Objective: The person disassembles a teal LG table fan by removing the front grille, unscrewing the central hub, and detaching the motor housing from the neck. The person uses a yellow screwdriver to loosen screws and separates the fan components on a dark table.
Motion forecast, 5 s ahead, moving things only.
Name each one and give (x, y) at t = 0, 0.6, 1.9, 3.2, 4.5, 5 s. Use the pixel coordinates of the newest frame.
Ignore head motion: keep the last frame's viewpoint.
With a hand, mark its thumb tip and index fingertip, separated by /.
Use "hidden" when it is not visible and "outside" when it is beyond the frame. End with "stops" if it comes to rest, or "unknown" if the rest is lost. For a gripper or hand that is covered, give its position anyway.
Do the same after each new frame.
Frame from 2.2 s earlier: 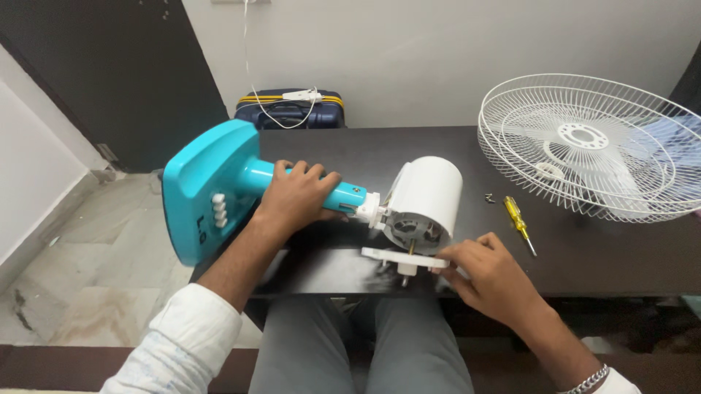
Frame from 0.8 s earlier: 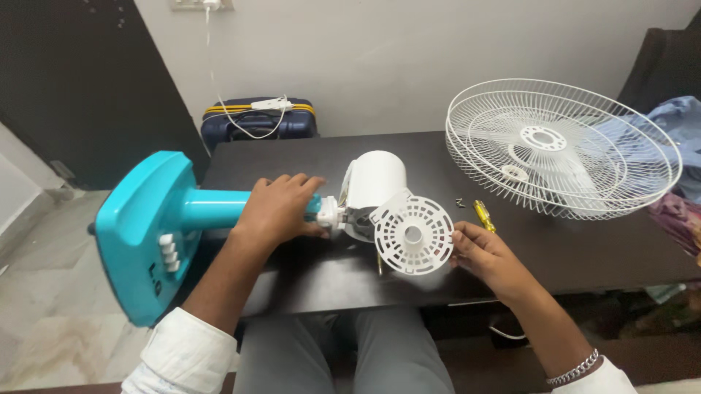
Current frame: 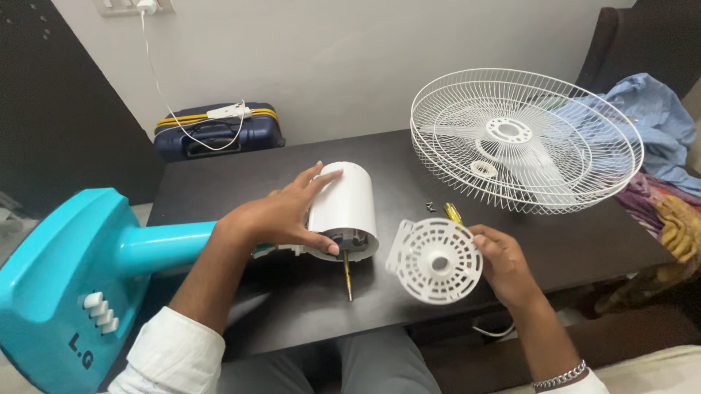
teal LG fan stand with motor: (153, 250) (153, 250) (153, 250) (157, 252) (209, 172) (203, 181)
round white slotted cover plate: (437, 262) (469, 206) (477, 144) stops
white cylindrical motor housing: (344, 205) (342, 205) (341, 213) (344, 207) (340, 250) (338, 257)
left hand: (332, 258)/(336, 173) (335, 242)/(336, 178) (334, 250)/(334, 184) (272, 252)/(278, 217) (251, 238)/(281, 198) (307, 233)/(332, 209)
right hand: (479, 238)/(458, 237) (501, 231)/(500, 219) (496, 171)/(492, 168) (354, 197)/(377, 171) (369, 284)/(400, 240) (364, 287)/(379, 274)

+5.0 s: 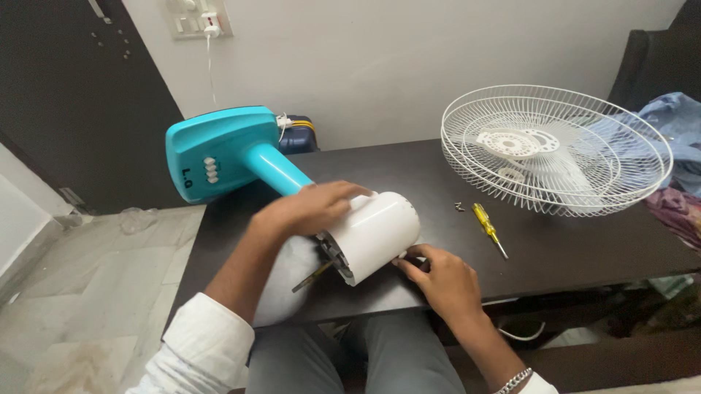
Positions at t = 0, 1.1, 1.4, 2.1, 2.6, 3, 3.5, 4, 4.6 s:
teal LG fan stand with motor: (264, 162) (245, 148) (245, 141) (247, 134) (248, 133) (248, 132) (244, 136) (240, 140) (238, 140)
white cylindrical motor housing: (373, 234) (328, 215) (329, 194) (335, 187) (337, 186) (339, 193) stops
small white oscillation knob: hidden (367, 225) (366, 202) (366, 198) (366, 195) (368, 199) (371, 205) (370, 206) (367, 209)
left hand: (348, 210)/(370, 193) (262, 158)/(289, 165) (259, 149)/(285, 155) (259, 143)/(294, 151) (261, 142)/(291, 150) (263, 145)/(293, 154) (262, 148)/(290, 157) stops
right hand: (396, 263)/(409, 254) (361, 232)/(376, 224) (357, 206)/(372, 200) (360, 189)/(378, 208) (367, 199)/(374, 188) (368, 196)/(384, 201) (363, 210)/(384, 208) (369, 207)/(374, 201) (367, 211)/(373, 207)

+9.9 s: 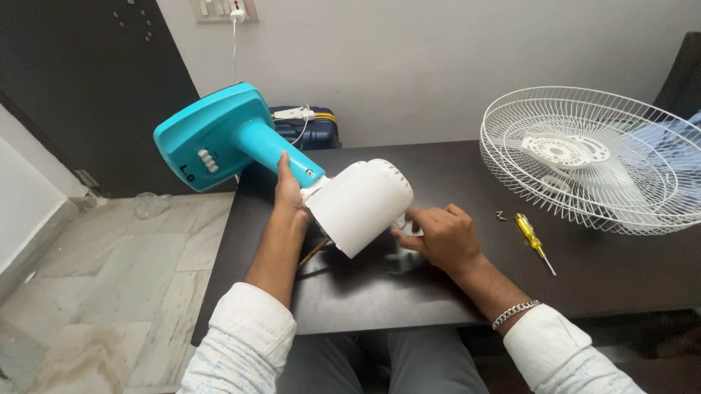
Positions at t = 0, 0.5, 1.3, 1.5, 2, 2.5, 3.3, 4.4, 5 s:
small white oscillation knob: (400, 224) (399, 223) (409, 240) (408, 240) (454, 245) (501, 225) (506, 211) stops
right hand: (396, 230)/(414, 222) (393, 231)/(415, 220) (393, 238)/(406, 231) (391, 247)/(405, 234) (466, 250)/(457, 241) (510, 230)/(510, 224) (512, 218)/(512, 206) (530, 235)/(519, 222) (520, 254)/(509, 245)

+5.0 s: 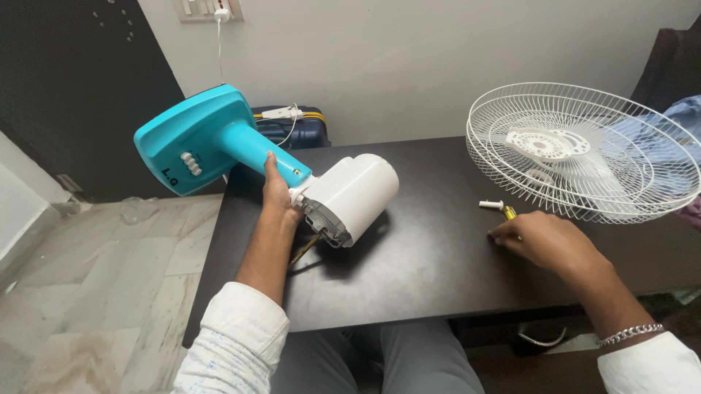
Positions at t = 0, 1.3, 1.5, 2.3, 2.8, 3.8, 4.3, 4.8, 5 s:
teal LG fan stand with motor: (243, 142) (242, 142) (244, 143) (241, 142) (240, 141) (246, 147) (238, 149) (248, 134) (247, 125)
white cylindrical motor housing: (353, 197) (353, 197) (353, 198) (351, 196) (351, 196) (361, 198) (365, 190) (373, 173) (394, 150)
yellow screwdriver: (512, 216) (512, 216) (512, 216) (512, 216) (538, 238) (527, 239) stops
left hand: (268, 153)/(294, 159) (267, 153)/(294, 161) (268, 154)/(295, 161) (267, 154)/(292, 161) (267, 154)/(292, 160) (275, 156)/(298, 165) (274, 157)/(297, 162) (277, 151)/(306, 152) (279, 151)/(309, 153)
right hand: (504, 245)/(493, 237) (506, 202)/(491, 183) (498, 211)/(479, 191) (512, 213)/(509, 199) (538, 252)/(542, 237) (473, 233)/(481, 221) (373, 237)/(398, 172) (384, 170)/(415, 149) (404, 148)/(438, 133)

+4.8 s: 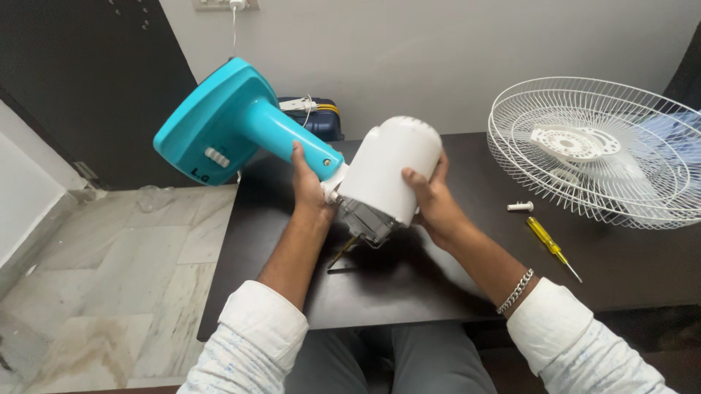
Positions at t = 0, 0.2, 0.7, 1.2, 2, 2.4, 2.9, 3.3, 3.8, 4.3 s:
teal LG fan stand with motor: (264, 126) (263, 117) (259, 132) (247, 141) (247, 145) (248, 143) (253, 142) (257, 143) (253, 127) (260, 136)
white cylindrical motor housing: (392, 170) (416, 147) (482, 142) outside outside stops
left hand: (293, 144)/(322, 145) (296, 144)/(326, 147) (291, 148)/(319, 154) (282, 150)/(302, 154) (281, 151)/(300, 157) (285, 151)/(306, 155) (296, 153)/(309, 155) (291, 152)/(313, 154) (292, 144)/(326, 135) (343, 153)/(326, 139)
right hand: (407, 169)/(437, 146) (429, 146)/(462, 130) (483, 150)/(558, 114) (668, 132)/outside (697, 166)/outside (600, 180)/(673, 140) (399, 240)/(421, 179) (390, 204)/(422, 172) (417, 182)/(433, 158) (456, 157)/(415, 172)

